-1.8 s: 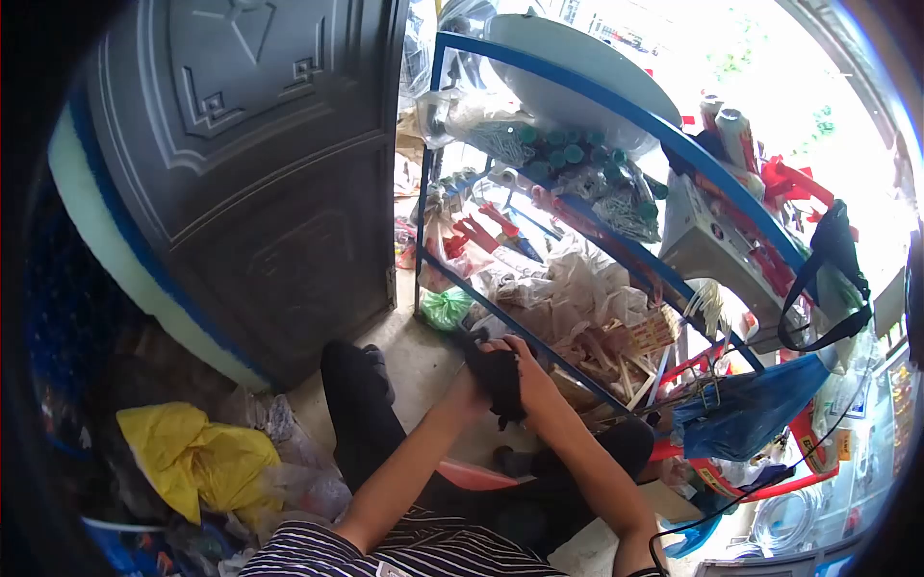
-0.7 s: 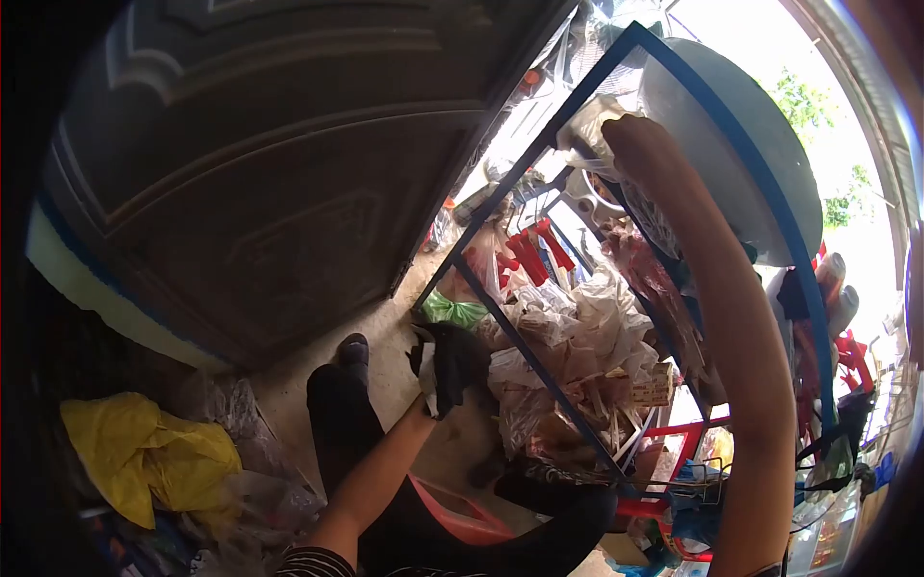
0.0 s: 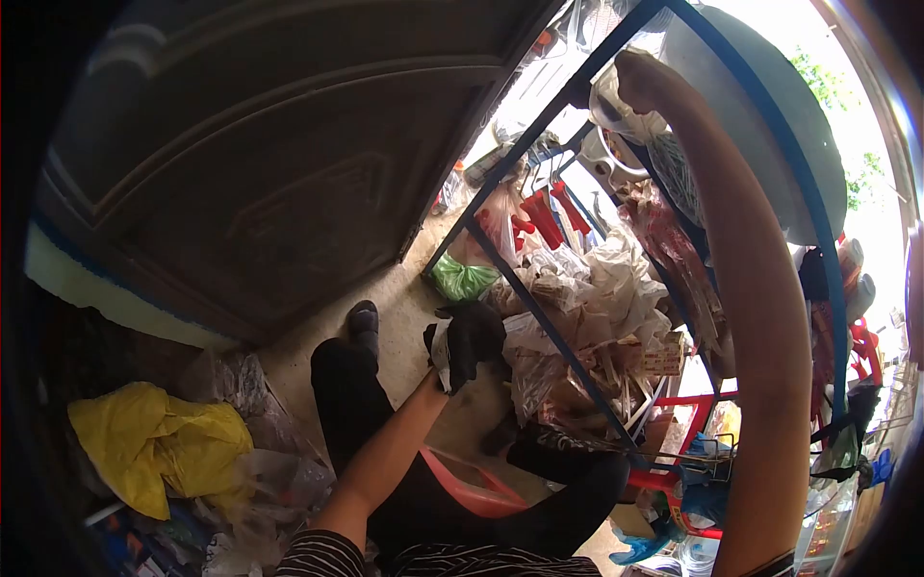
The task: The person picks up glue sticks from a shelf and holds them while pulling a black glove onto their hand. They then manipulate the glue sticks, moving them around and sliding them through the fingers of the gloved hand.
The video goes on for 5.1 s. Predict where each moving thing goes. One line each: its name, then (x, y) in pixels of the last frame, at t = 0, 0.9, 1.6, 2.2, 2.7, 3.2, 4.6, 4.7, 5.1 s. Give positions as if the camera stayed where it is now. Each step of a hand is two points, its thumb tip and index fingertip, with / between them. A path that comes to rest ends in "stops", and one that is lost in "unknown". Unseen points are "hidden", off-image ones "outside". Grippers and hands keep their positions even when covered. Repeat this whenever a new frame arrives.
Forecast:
translucent glue sticks: (618, 72) (542, 401) (530, 412) (521, 424) (510, 436) (558, 434) (600, 442) stops
black cloth with white band: (466, 340) (520, 385) (507, 417) (518, 411) (516, 428) (542, 425) (583, 415) (630, 446) (577, 443)
left hand: (448, 317)/(481, 316) (523, 365)/(538, 364) (507, 406)/(516, 410) (520, 390)/(533, 394) (506, 401)/(528, 406) (537, 407)/(548, 397) (574, 420)/(575, 392) (625, 449)/(637, 423) (577, 431)/(594, 425)
right hand: (626, 87)/(624, 77) (573, 449)/(574, 433) (528, 452)/(519, 458) (530, 465)/(519, 466) (522, 476)/(516, 480) (554, 469)/(539, 468) (583, 472)/(567, 473) stops

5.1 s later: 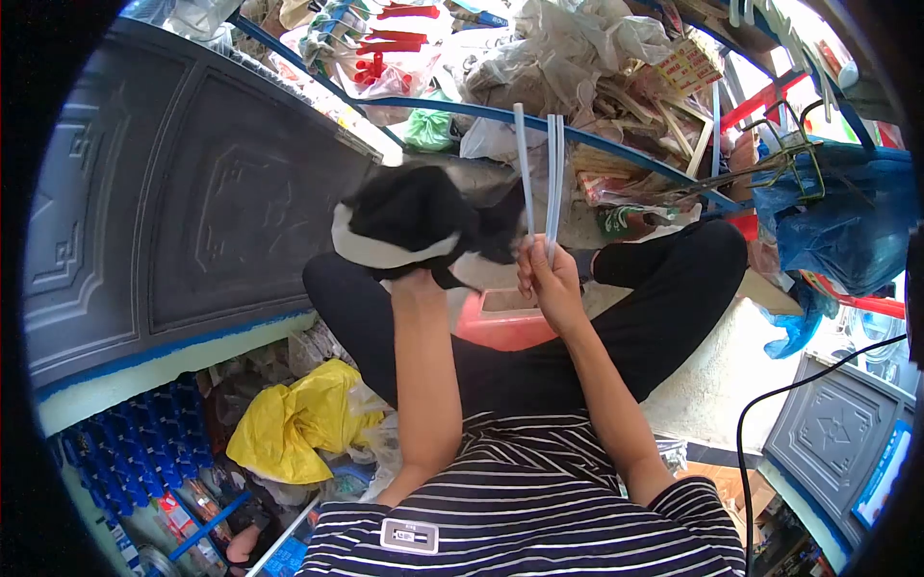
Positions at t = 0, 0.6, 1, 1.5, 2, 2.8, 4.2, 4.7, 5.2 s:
translucent glue sticks: (547, 190) (563, 185) (448, 238) (525, 204) (525, 203) (521, 205) (508, 218) (525, 215) (524, 199)
black cloth with white band: (416, 221) (523, 209) (537, 243) (435, 213) (427, 228) (434, 224) (454, 221) (478, 220) (446, 220)
left hand: (401, 208)/(426, 186) (534, 220)/(535, 208) (501, 251)/(511, 248) (430, 209)/(435, 178) (447, 194)/(453, 173) (455, 201)/(442, 176) (470, 186)/(473, 168) (508, 190)/(486, 160) (487, 205)/(473, 176)
right hand: (536, 244)/(520, 254) (546, 240)/(538, 243) (496, 277)/(494, 269) (554, 254)/(549, 251) (550, 248)/(545, 245) (547, 250)/(541, 248) (524, 273)/(521, 269) (524, 268)/(521, 267) (532, 251)/(526, 254)

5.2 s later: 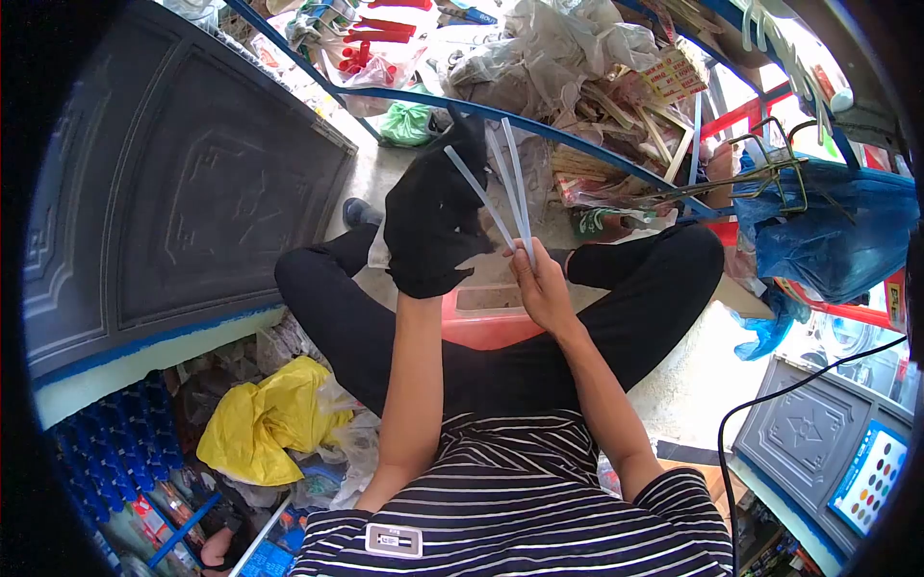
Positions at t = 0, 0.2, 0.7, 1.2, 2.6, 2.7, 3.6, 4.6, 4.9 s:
translucent glue sticks: (510, 198) (506, 208) (518, 229) (518, 203) (516, 203) (520, 199) (574, 196) (606, 202) (606, 206)
black cloth with white band: (433, 216) (431, 216) (472, 223) (444, 225) (452, 198) (482, 218) (442, 236) (452, 237) (428, 231)
left hand: (476, 202)/(464, 172) (464, 182)/(466, 173) (491, 204)/(499, 182) (488, 240)/(476, 211) (508, 172)/(499, 169) (508, 210)/(502, 182) (469, 249)/(479, 221) (507, 223)/(495, 181) (464, 208)/(467, 179)
right hand: (516, 251)/(509, 253) (513, 256)/(505, 258) (512, 269)/(500, 272) (517, 256)/(503, 261) (517, 261)/(503, 273) (517, 257)/(505, 268) (549, 234)/(539, 226) (585, 221)/(575, 236) (592, 219)/(578, 234)

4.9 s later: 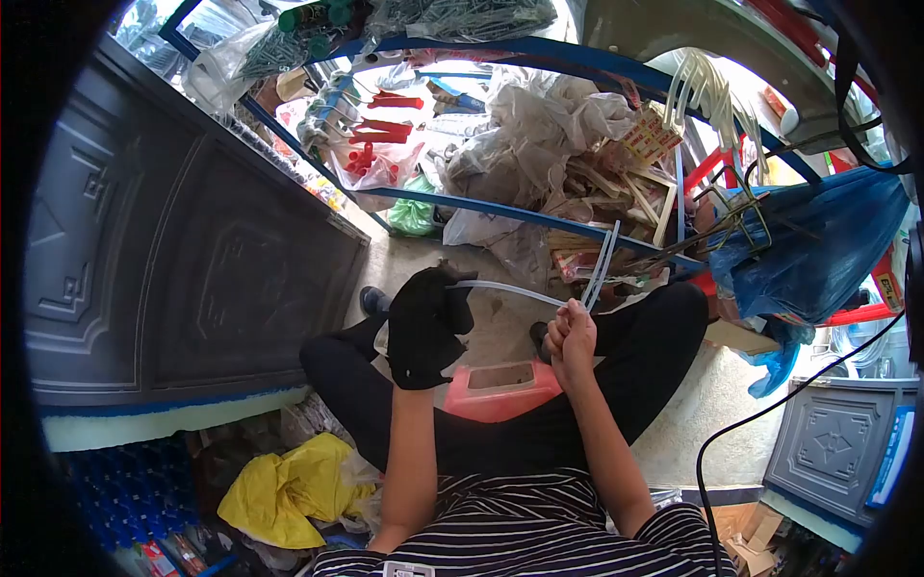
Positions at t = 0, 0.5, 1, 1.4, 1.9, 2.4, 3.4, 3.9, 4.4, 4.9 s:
translucent glue sticks: (585, 286) (591, 284) (540, 276) (564, 312) (764, 352) (854, 291) (823, 177) (777, 109) (772, 85) (456, 299)
black cloth with white band: (429, 326) (442, 329) (499, 351) (441, 291) (446, 303) (386, 301) (406, 318) (392, 317) (401, 306) (415, 321)
left hand: (458, 305)/(457, 280) (452, 307)/(454, 294) (519, 318)/(528, 316) (428, 242)/(438, 254) (424, 253)/(443, 259) (403, 261)/(409, 253) (370, 298)/(384, 267) (360, 293)/(376, 267) (382, 279)/(401, 248) (392, 269)/(429, 256)
right hand: (573, 299)/(562, 314) (580, 303)/(566, 316) (529, 326)/(526, 341) (569, 359)/(564, 363) (727, 389)/(719, 385) (836, 343)/(814, 341) (816, 215)/(809, 231) (777, 148)/(777, 144) (776, 182)/(775, 169) (478, 353)/(481, 336)

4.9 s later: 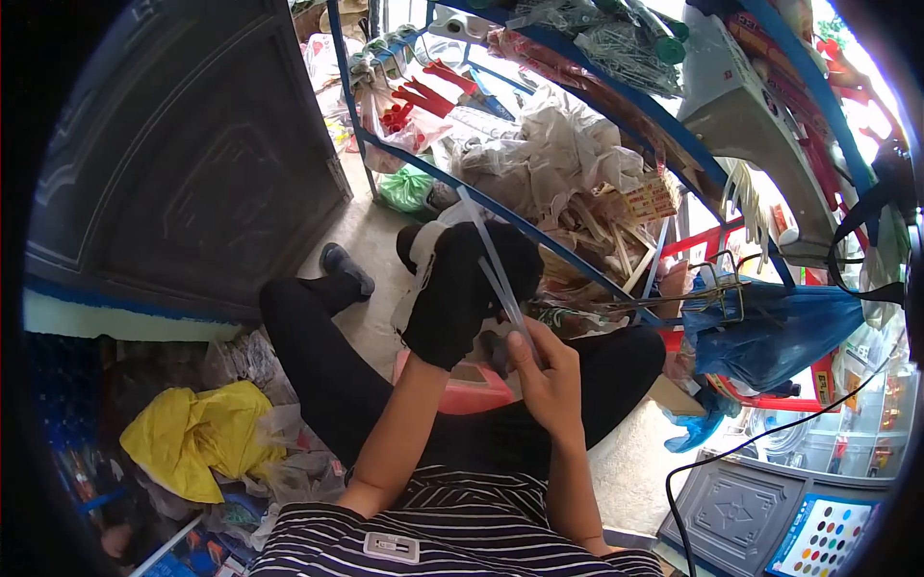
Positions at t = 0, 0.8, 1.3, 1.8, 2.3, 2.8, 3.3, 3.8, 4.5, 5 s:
translucent glue sticks: (500, 281) (529, 279) (488, 292) (482, 298) (512, 313) (604, 299) (632, 351) (611, 350) (590, 349) (598, 336)
black cloth with white band: (462, 288) (455, 284) (477, 298) (448, 318) (421, 358) (498, 375) (472, 409) (470, 371) (481, 372) (478, 322)
left hand: (460, 230)/(497, 232) (440, 223)/(467, 219) (465, 244)/(501, 248) (428, 264)/(465, 270) (432, 307)/(464, 323) (537, 362)/(543, 352) (469, 352)/(493, 353) (469, 320)/(498, 323) (540, 372)/(539, 337) (525, 301)/(513, 276)
right hand: (510, 337)/(510, 322) (527, 329)/(526, 317) (514, 341)/(515, 329) (496, 372)/(498, 353) (483, 398)/(477, 383) (596, 366)/(575, 361) (614, 370)/(595, 379) (594, 363)/(576, 360) (593, 350)/(570, 348) (631, 381)/(621, 359)

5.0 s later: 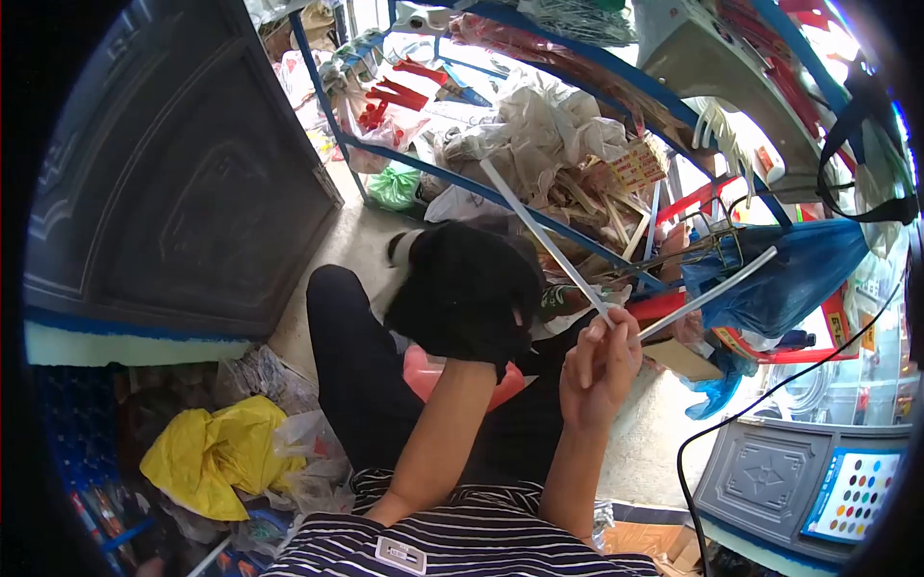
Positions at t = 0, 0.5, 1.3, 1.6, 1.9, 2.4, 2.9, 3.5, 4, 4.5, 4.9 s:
translucent glue sticks: (585, 286) (554, 313) (575, 301) (675, 340) (681, 338) (640, 315) (683, 282) (799, 157) (770, 144) (798, 196) (517, 319)
black cloth with white band: (466, 293) (450, 282) (504, 297) (504, 318) (503, 326) (496, 312) (488, 311) (471, 303) (473, 304) (490, 302) (472, 293)
left hand: (511, 267)/(495, 242) (454, 237)/(474, 226) (536, 278)/(537, 271) (542, 304)/(533, 292) (529, 348)/(546, 318) (488, 261)/(522, 263) (539, 300)/(532, 291) (526, 281)/(524, 274) (529, 286)/(527, 276) (538, 287)/(557, 271) (503, 264)/(512, 254)
right hand: (627, 329)/(612, 307) (570, 357)/(560, 331) (566, 345)/(557, 323) (620, 338)/(635, 298) (703, 326)/(689, 324) (662, 315)/(659, 313) (744, 344)/(737, 330) (783, 188)/(781, 185) (781, 183)/(785, 172) (772, 234)/(764, 232) (534, 360)/(516, 375)

